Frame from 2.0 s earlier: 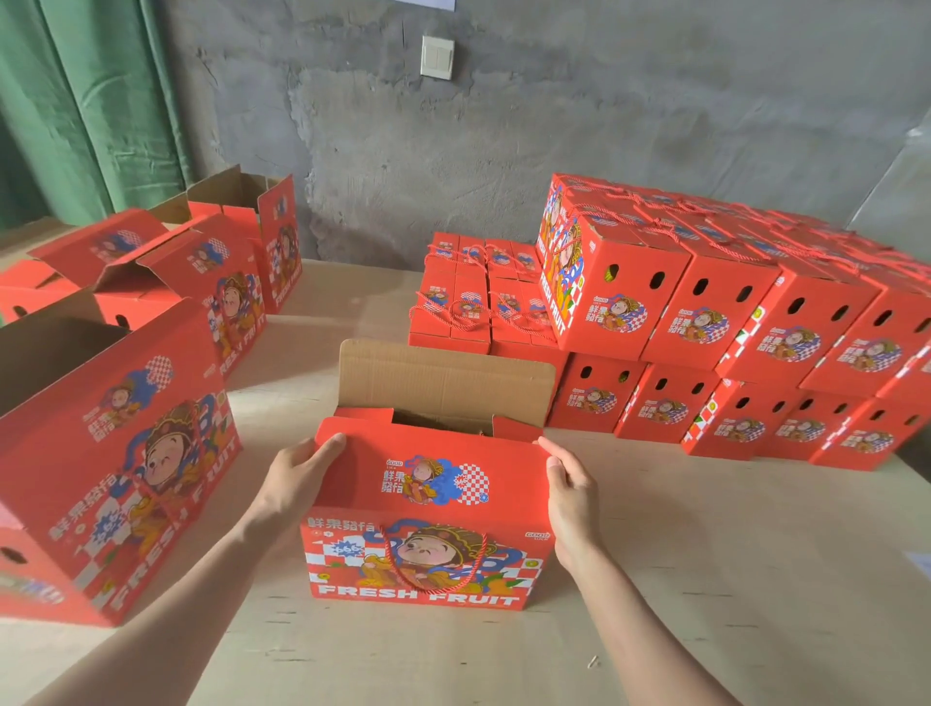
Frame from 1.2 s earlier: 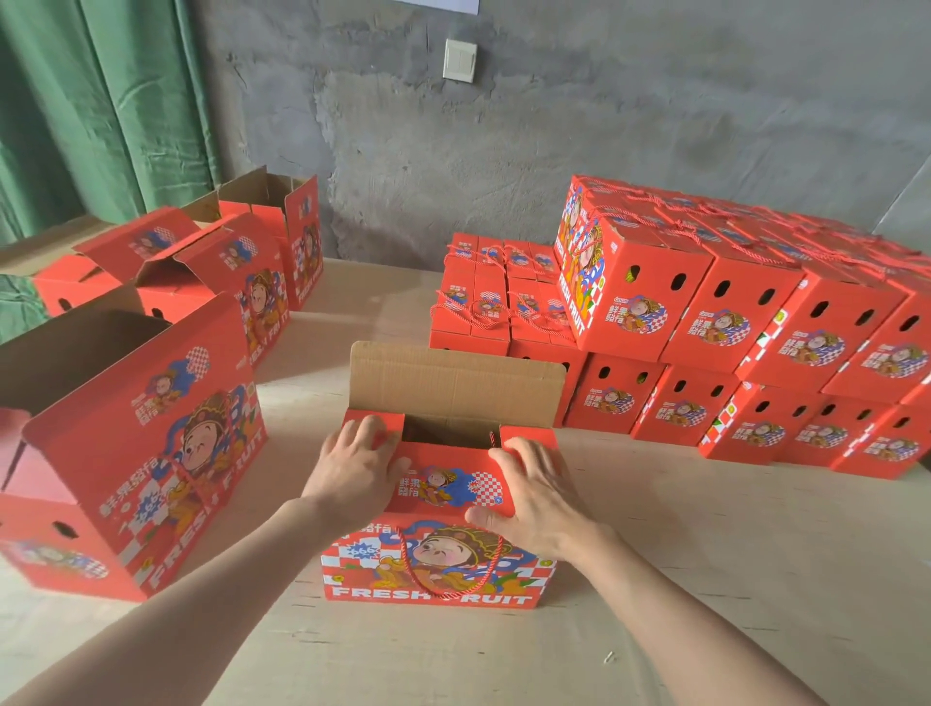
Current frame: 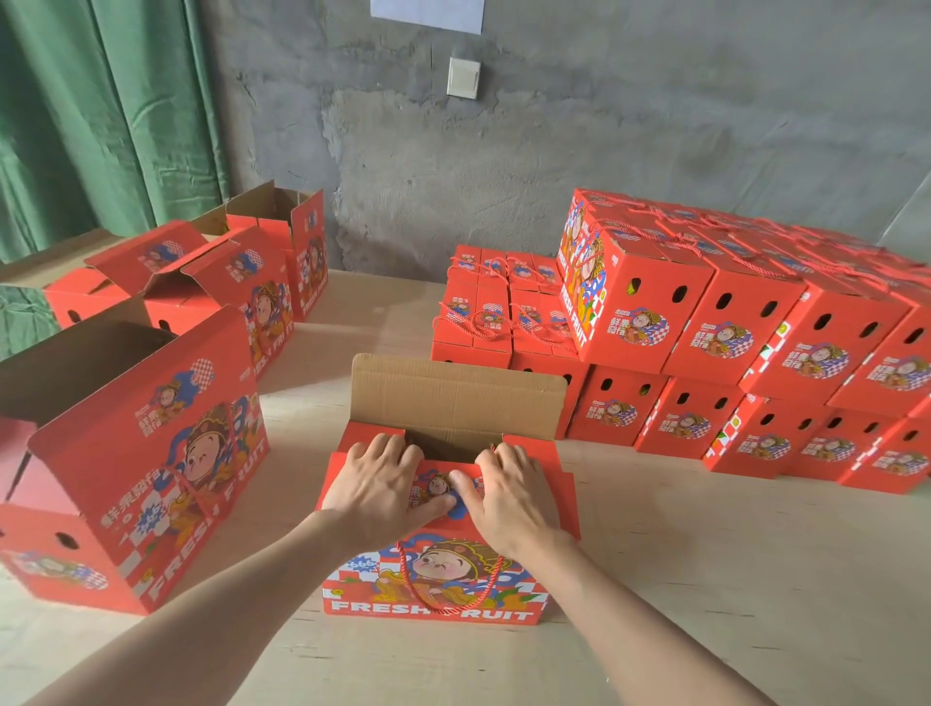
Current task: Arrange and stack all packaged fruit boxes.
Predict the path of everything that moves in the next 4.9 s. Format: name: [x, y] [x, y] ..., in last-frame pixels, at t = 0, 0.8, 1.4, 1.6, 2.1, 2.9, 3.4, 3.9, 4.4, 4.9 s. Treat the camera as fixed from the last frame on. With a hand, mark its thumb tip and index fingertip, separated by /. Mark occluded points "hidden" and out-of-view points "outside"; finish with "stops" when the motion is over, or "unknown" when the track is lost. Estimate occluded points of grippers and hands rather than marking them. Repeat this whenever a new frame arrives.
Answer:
left hand: [453, 492]/[411, 462] [439, 469]/[412, 460] [414, 440]/[393, 440] [398, 438]/[387, 434] [413, 458]/[404, 421] [435, 447]/[422, 415] [439, 474]/[422, 444] [440, 479]/[428, 415] [445, 486]/[429, 412] [443, 467]/[434, 414]
right hand: [456, 469]/[480, 473] [509, 454]/[517, 468] [516, 448]/[523, 463] [517, 456]/[520, 462] [487, 484]/[492, 445] [535, 418]/[546, 427] [482, 477]/[475, 439] [483, 481]/[477, 428] [478, 482]/[479, 425] [477, 471]/[469, 426]

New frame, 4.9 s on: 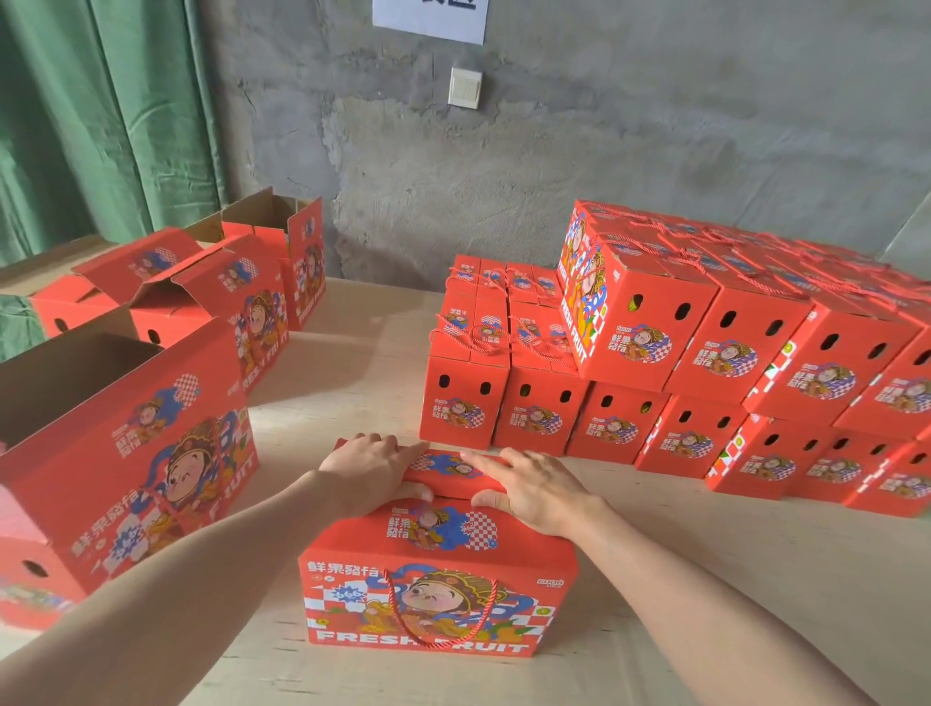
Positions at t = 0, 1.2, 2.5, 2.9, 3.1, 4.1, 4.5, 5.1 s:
left hand: [436, 491]/[427, 433] [412, 493]/[426, 444] [439, 489]/[438, 433] [435, 489]/[440, 433] [436, 487]/[441, 435] [488, 492]/[493, 447] [498, 495]/[493, 452] [525, 494]/[534, 451]
right hand: [471, 497]/[464, 446] [499, 498]/[486, 452] [463, 489]/[442, 454] [482, 495]/[463, 457] [483, 498]/[463, 458] [549, 503]/[524, 463] [559, 499]/[554, 479] [559, 499]/[551, 462]

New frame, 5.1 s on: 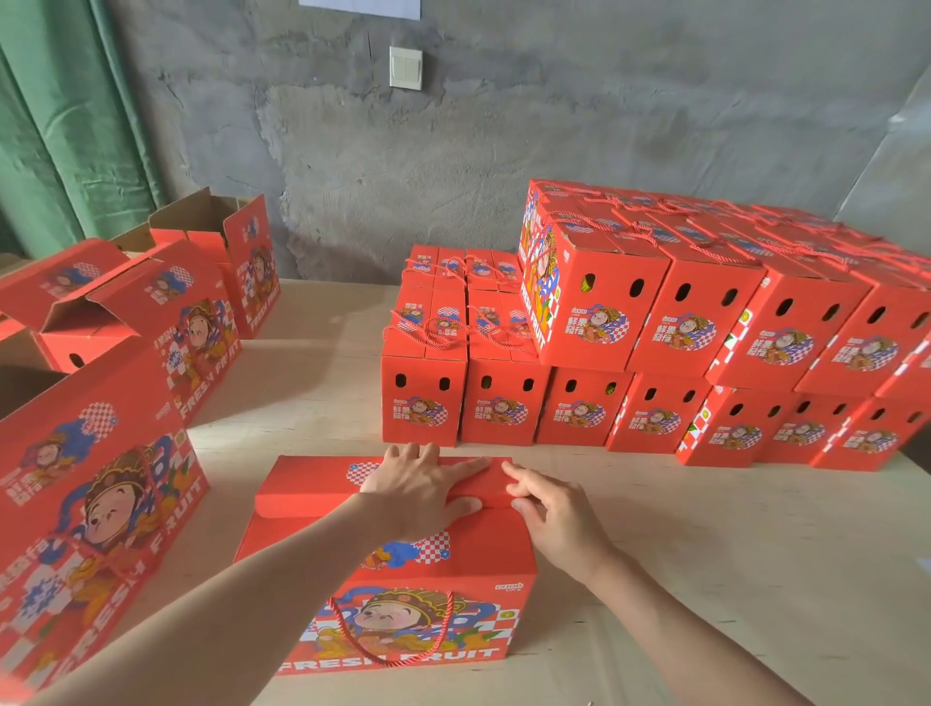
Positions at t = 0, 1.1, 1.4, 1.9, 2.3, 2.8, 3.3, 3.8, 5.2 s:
left hand: [481, 496]/[491, 448] [376, 507]/[396, 446] [351, 503]/[383, 445] [350, 502]/[360, 442] [300, 501]/[326, 452] [299, 502]/[328, 455] [299, 480]/[327, 449] [309, 469]/[327, 453] [410, 469]/[385, 439]
right hand: [518, 497]/[507, 458] [513, 504]/[507, 475] [498, 497]/[502, 471] [366, 504]/[359, 458] [368, 500]/[355, 458] [372, 498]/[349, 463] [374, 492]/[349, 460] [377, 499]/[347, 463] [415, 471]/[409, 440]

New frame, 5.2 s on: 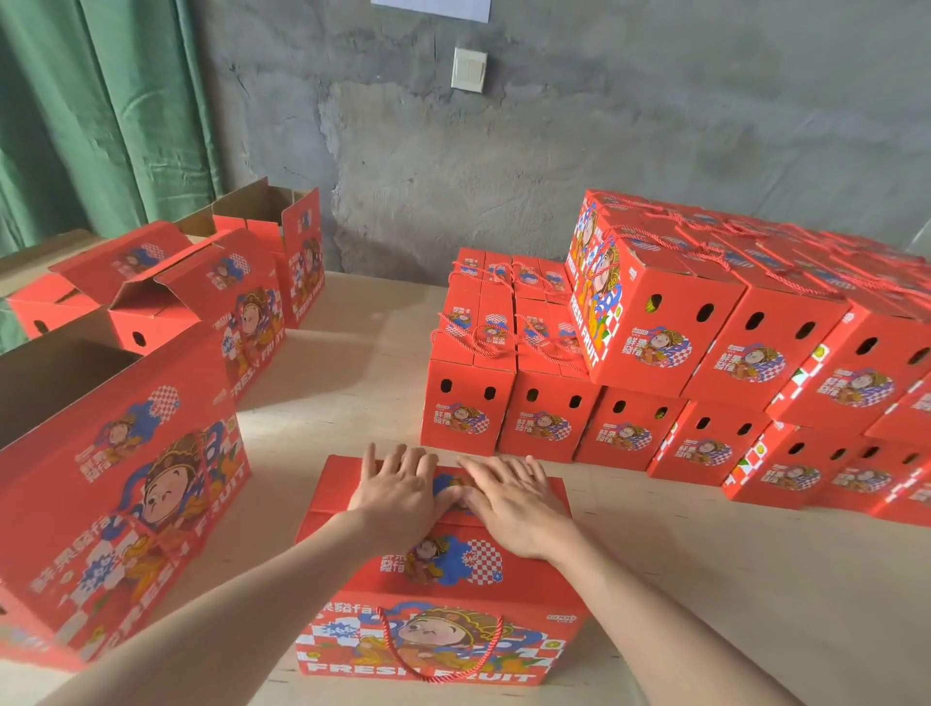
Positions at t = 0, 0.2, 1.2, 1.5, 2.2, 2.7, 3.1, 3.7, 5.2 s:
red fruit gift box with rope handles: [436, 574] [436, 573] [445, 595] [454, 586] [440, 569] [429, 568] [424, 575] [379, 599] [374, 563]
left hand: [461, 481]/[433, 446] [461, 482]/[440, 430] [422, 561]/[397, 510] [456, 561]/[429, 500] [436, 526]/[455, 492] [340, 524]/[349, 549] [361, 477]/[374, 487] [367, 431]/[388, 450] [367, 509]/[356, 450]
right hand: [464, 484]/[458, 450] [463, 484]/[458, 446] [526, 545]/[503, 508] [515, 520]/[489, 488] [439, 610]/[433, 534] [500, 541]/[468, 579] [486, 477]/[482, 483] [491, 351]/[477, 360] [379, 346]/[378, 355]

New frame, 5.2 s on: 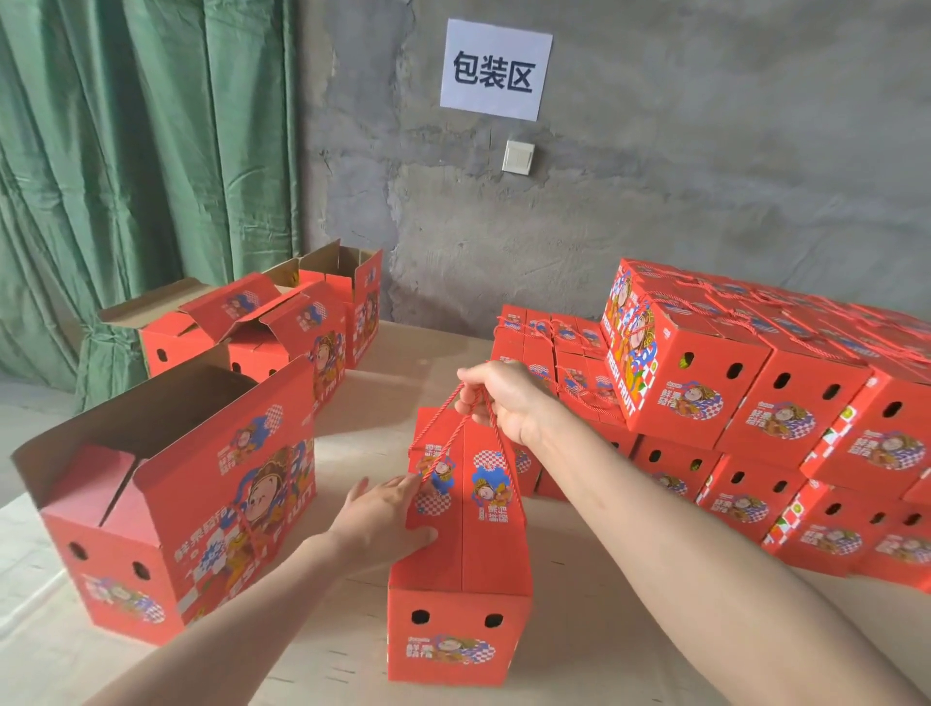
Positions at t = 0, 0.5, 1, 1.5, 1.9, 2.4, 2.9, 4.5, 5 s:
red fruit gift box with rope handles: [461, 546] [435, 534] [451, 414] [549, 299] [590, 335] [591, 312] stops
red fruit gift box with rope handles: [182, 492] [182, 492] [182, 492] [182, 492] [182, 492] [182, 492] [182, 492] [421, 570] [431, 571]
left hand: [434, 520]/[424, 470] [425, 539]/[393, 470] [440, 462]/[449, 375] [537, 344]/[546, 277] [548, 348]/[563, 332] [524, 343]/[532, 345] [429, 329]/[435, 337] [318, 491]/[342, 468] [320, 493]/[350, 475]
right hand: [460, 380]/[462, 385] [438, 402]/[431, 411] [461, 243]/[451, 250] [572, 169]/[567, 189] [578, 313]/[596, 276] [592, 320]/[566, 279] [455, 350]/[451, 330] [451, 491]/[452, 497] [514, 556]/[498, 533]

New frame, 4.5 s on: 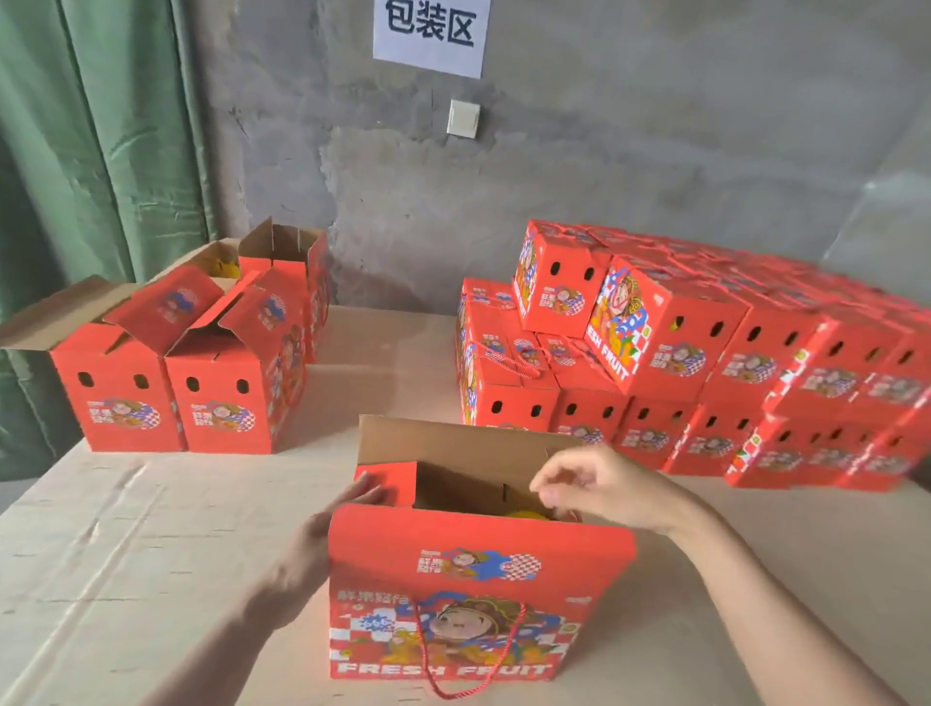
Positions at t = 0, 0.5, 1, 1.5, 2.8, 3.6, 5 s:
red fruit gift box with rope handles: [465, 568] [479, 562] [515, 563] [523, 560] [514, 563] [509, 564] [506, 564]
left hand: [366, 516]/[386, 485] [366, 517]/[396, 491] [417, 532]/[424, 490] [389, 526]/[421, 497] [416, 492]/[434, 489] [407, 495]/[407, 503] [415, 506]/[390, 430]
right hand: [536, 495]/[536, 501] [575, 540]/[556, 521] [620, 552]/[605, 498] [679, 547]/[611, 508] [612, 511]/[604, 505] [604, 509]/[598, 511] [601, 517]/[590, 517]

